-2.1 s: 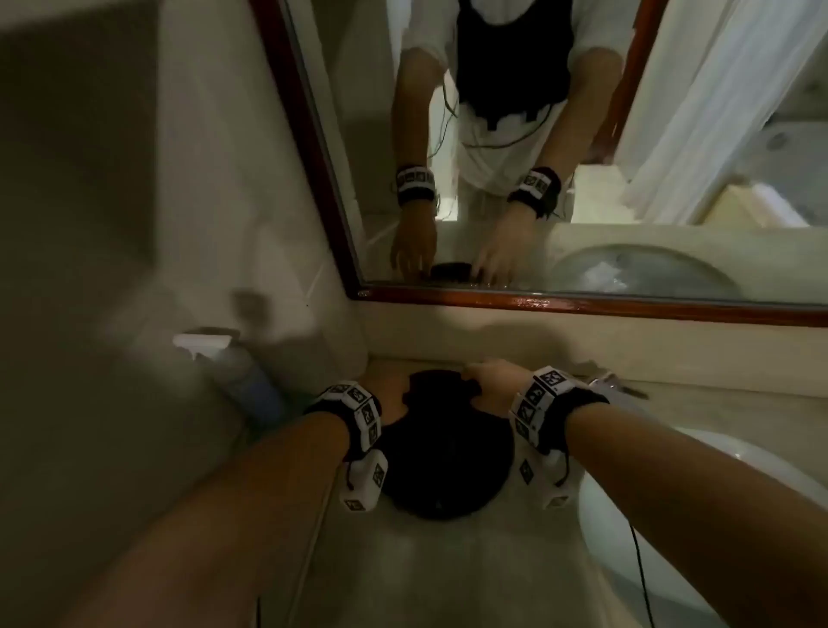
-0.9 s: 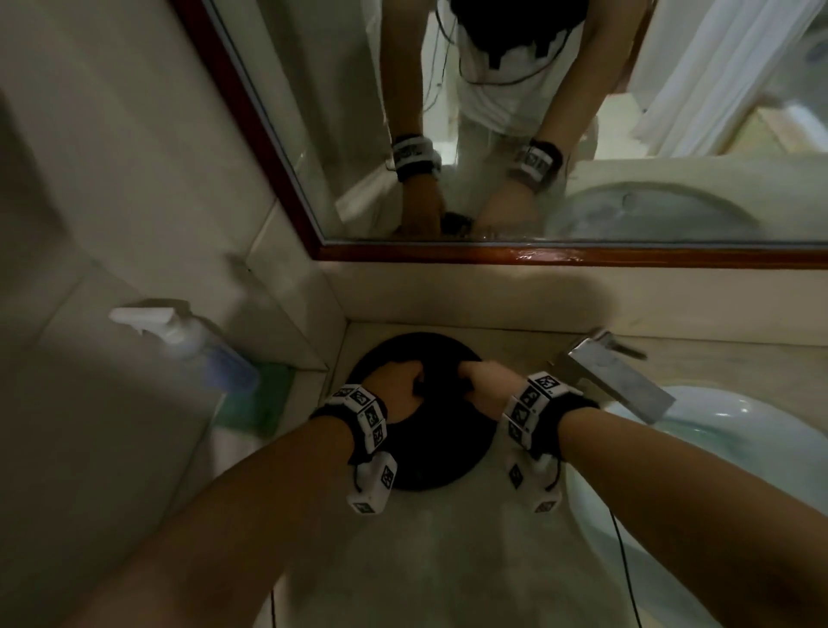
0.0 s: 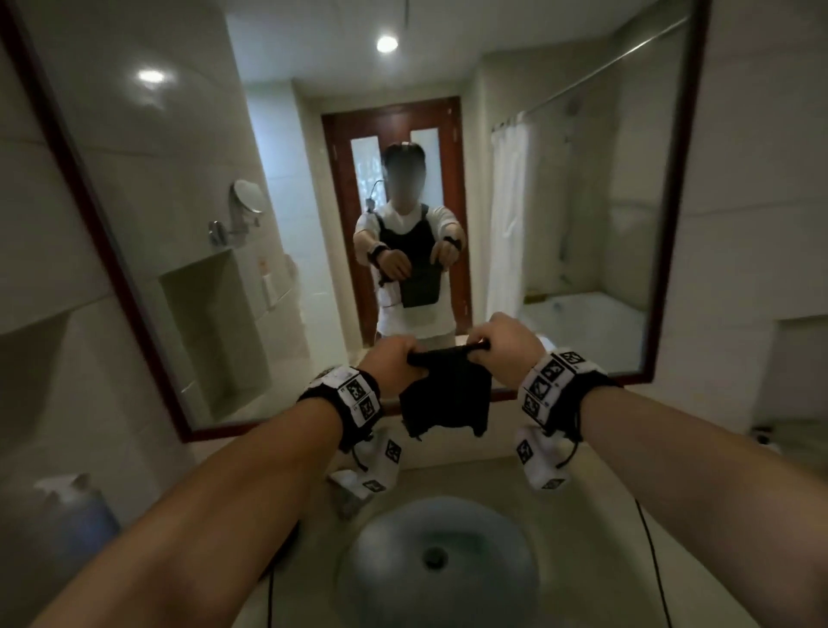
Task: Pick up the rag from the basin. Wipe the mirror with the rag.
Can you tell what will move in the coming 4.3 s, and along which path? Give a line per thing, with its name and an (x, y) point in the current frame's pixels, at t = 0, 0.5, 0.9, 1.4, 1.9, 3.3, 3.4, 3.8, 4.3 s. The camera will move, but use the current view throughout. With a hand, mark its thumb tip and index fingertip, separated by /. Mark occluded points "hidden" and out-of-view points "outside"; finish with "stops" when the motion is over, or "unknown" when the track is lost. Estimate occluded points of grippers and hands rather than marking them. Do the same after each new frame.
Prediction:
black rag: (445, 391) (566, 294) (590, 236) (584, 176) (565, 139) (569, 127) (574, 95) (571, 117) (572, 84)
left hand: (421, 370)/(416, 371) (548, 266)/(548, 266) (570, 212)/(571, 212) (557, 154)/(563, 144) (540, 139)/(537, 133) (515, 167)/(514, 117) stops
right hand: (469, 353)/(469, 353) (600, 251)/(590, 259) (611, 200)/(606, 198) (603, 157)/(600, 133) (561, 179)/(556, 141) (544, 157)/(549, 113) (546, 125)/(553, 77) (545, 151)/(548, 106) (546, 115)/(551, 66)

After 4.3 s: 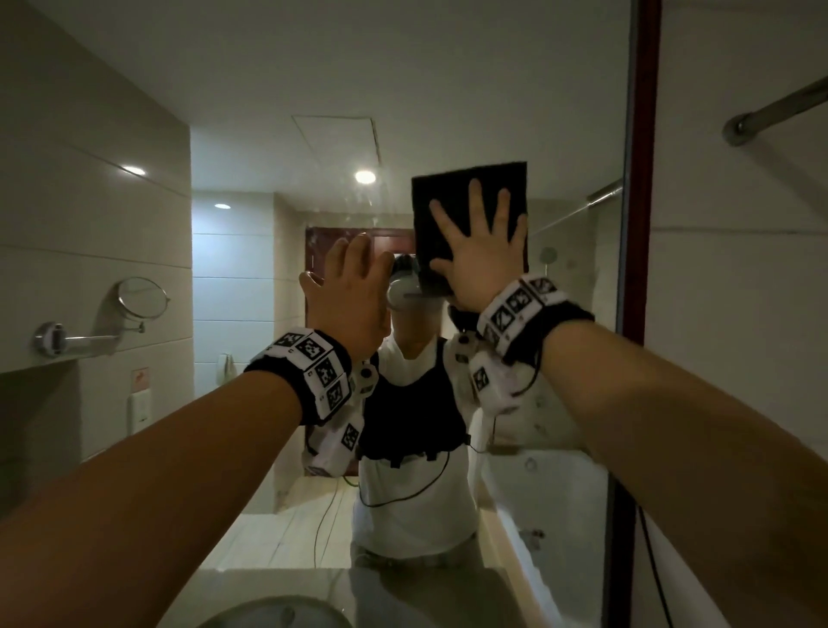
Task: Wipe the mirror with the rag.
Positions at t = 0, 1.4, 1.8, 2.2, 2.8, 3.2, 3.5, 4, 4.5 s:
black rag: (470, 227) (575, 282) (573, 187) (512, 193) (466, 202) (547, 149) (582, 156) (584, 231) (584, 293)
left hand: (384, 325)/(385, 261) (396, 294)/(393, 237) (395, 292)/(393, 231) (386, 291)/(390, 239) (394, 294)/(386, 227) (391, 289)/(394, 231) (394, 293)/(396, 228) (406, 301)/(398, 230) (396, 338)/(407, 276)
right hand: (433, 262)/(437, 199) (531, 305)/(545, 248) (522, 211)/(543, 155) (477, 235)/(475, 173) (432, 242)/(428, 182) (501, 178)/(513, 117) (534, 181)/(554, 122) (540, 257)/(557, 198) (556, 300)/(559, 253)

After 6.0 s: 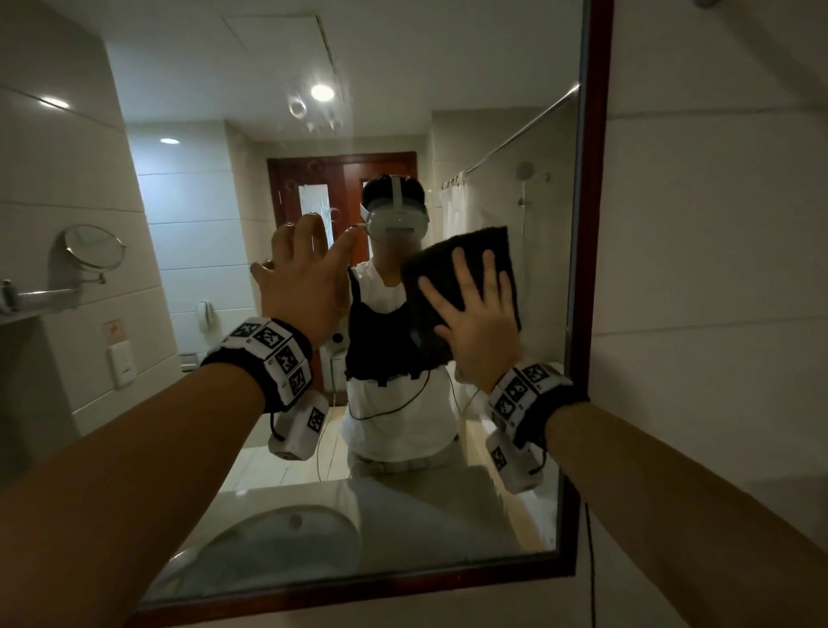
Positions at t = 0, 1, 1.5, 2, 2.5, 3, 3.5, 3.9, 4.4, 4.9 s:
black rag: (462, 293) (439, 305) (516, 224) (526, 268) (520, 355) (498, 263) (450, 252) (428, 270) (466, 326) (524, 293)
left hand: (339, 302)/(346, 235) (334, 310)/(346, 235) (336, 306)/(344, 236) (336, 306)/(347, 237) (333, 306)/(346, 237) (331, 304)/(344, 236) (328, 311)/(344, 236) (332, 312)/(345, 234) (335, 356)/(348, 289) (344, 385)/(350, 319)
right hand: (435, 331)/(427, 278) (420, 348)/(408, 294) (482, 245)/(487, 189) (492, 283)/(500, 233) (490, 374)/(497, 325) (463, 286)/(466, 231) (424, 284)/(414, 225) (404, 308)/(395, 250) (444, 360)/(439, 307) (486, 309)/(499, 261)

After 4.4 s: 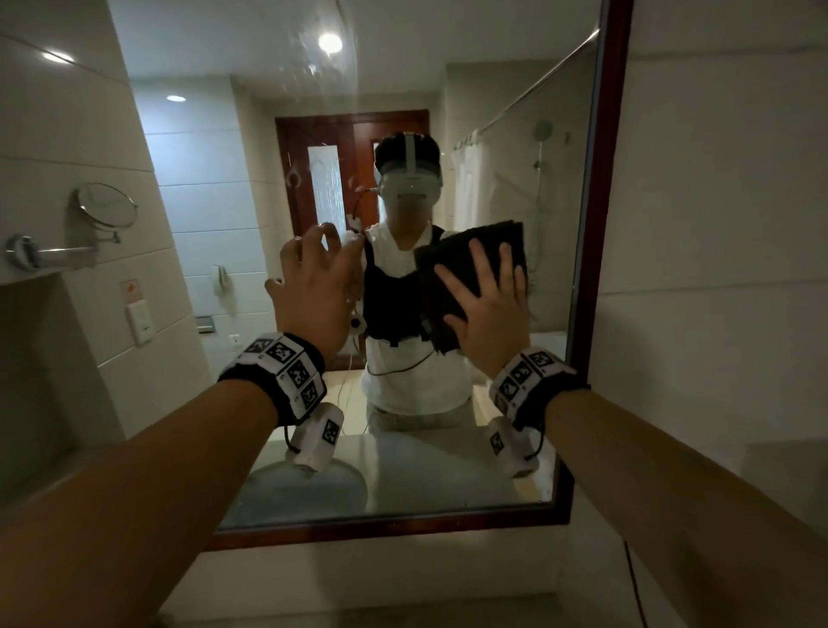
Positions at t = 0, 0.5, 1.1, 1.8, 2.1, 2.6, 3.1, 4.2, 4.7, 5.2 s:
black rag: (471, 284) (531, 251) (529, 309) (522, 328) (522, 263) (476, 347) (439, 262) (518, 308) (526, 311) (505, 366)
left hand: (341, 310)/(353, 243) (350, 339)/(355, 275) (355, 350)/(358, 276) (352, 348)/(357, 273) (351, 344)/(355, 274) (346, 340)/(355, 272) (344, 343)/(354, 271) (355, 337)/(353, 275) (356, 371)/(354, 316) (355, 377)/(353, 317)
right hand: (448, 317)/(444, 263) (491, 266)/(506, 217) (493, 326)/(506, 279) (487, 345)/(497, 299) (484, 283)/(494, 230) (452, 377)/(446, 330) (410, 294)/(409, 235) (497, 322)/(503, 280) (502, 328)/(512, 284) (482, 393)/(484, 349)

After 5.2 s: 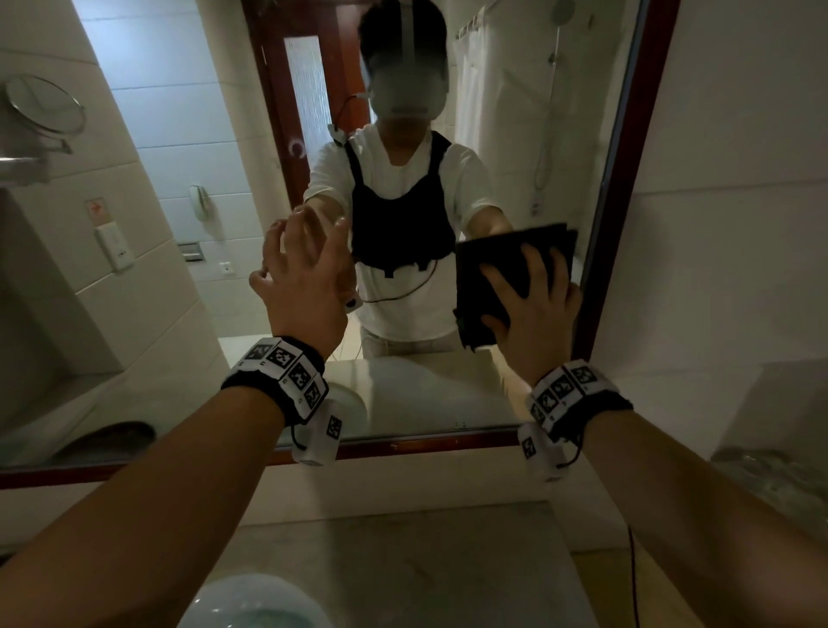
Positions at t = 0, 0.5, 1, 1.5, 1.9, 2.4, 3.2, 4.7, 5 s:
black rag: (514, 282) (487, 287) (456, 239) (480, 227) (488, 260) (518, 281) (527, 326) (519, 339) (512, 294)
left hand: (342, 297)/(335, 226) (334, 301)/(336, 225) (342, 294)/(338, 224) (340, 303)/(322, 246) (355, 302)/(324, 251) (355, 326)/(326, 285) (355, 333)/(326, 285) (358, 322)/(328, 286) (353, 337)/(331, 293)
right hand: (486, 314)/(490, 263) (467, 326)/(462, 271) (426, 275)/(427, 215) (447, 262)/(457, 200) (454, 288)/(471, 234) (481, 306)/(500, 258) (498, 349)/(512, 306) (487, 361)/(501, 320) (478, 322)/(494, 275)

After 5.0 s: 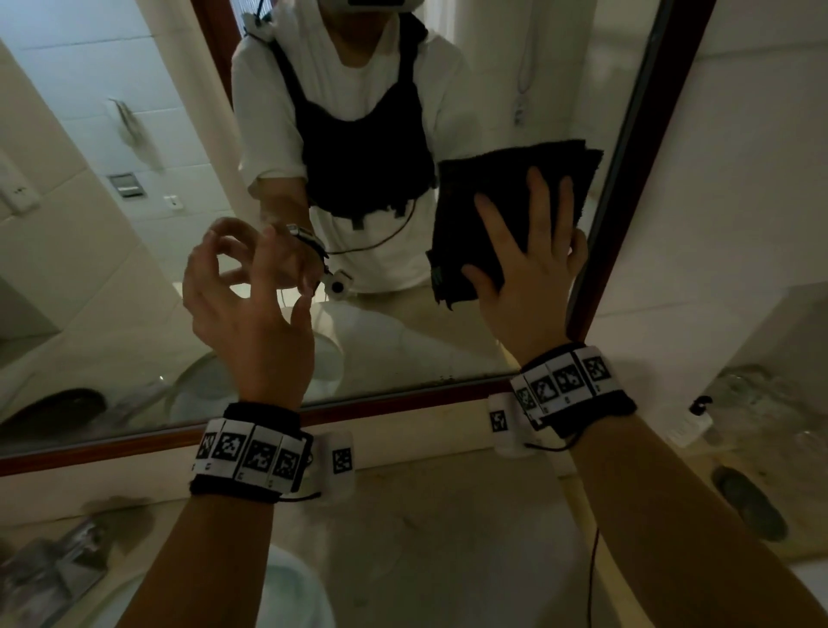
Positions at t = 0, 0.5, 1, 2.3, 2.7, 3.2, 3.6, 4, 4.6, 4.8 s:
black rag: (511, 220) (517, 315) (519, 329) (508, 343) (506, 345) (475, 346) (443, 357) stops
left hand: (304, 289)/(262, 231) (326, 324)/(288, 270) (329, 323)/(288, 270) (330, 323)/(291, 273) (330, 316)/(288, 274) (325, 333)/(289, 271) (324, 349)/(297, 282) (384, 407)/(394, 400) (454, 370)/(452, 346) (461, 365)/(459, 346)
right hand: (466, 260)/(488, 195) (488, 341)/(501, 304) (508, 341)/(527, 314) (495, 366)/(529, 334) (490, 363)/(525, 329) (468, 361)/(493, 338) (442, 359)/(454, 336) (432, 367)/(461, 334) (492, 347)/(483, 334) (538, 334)/(525, 295)

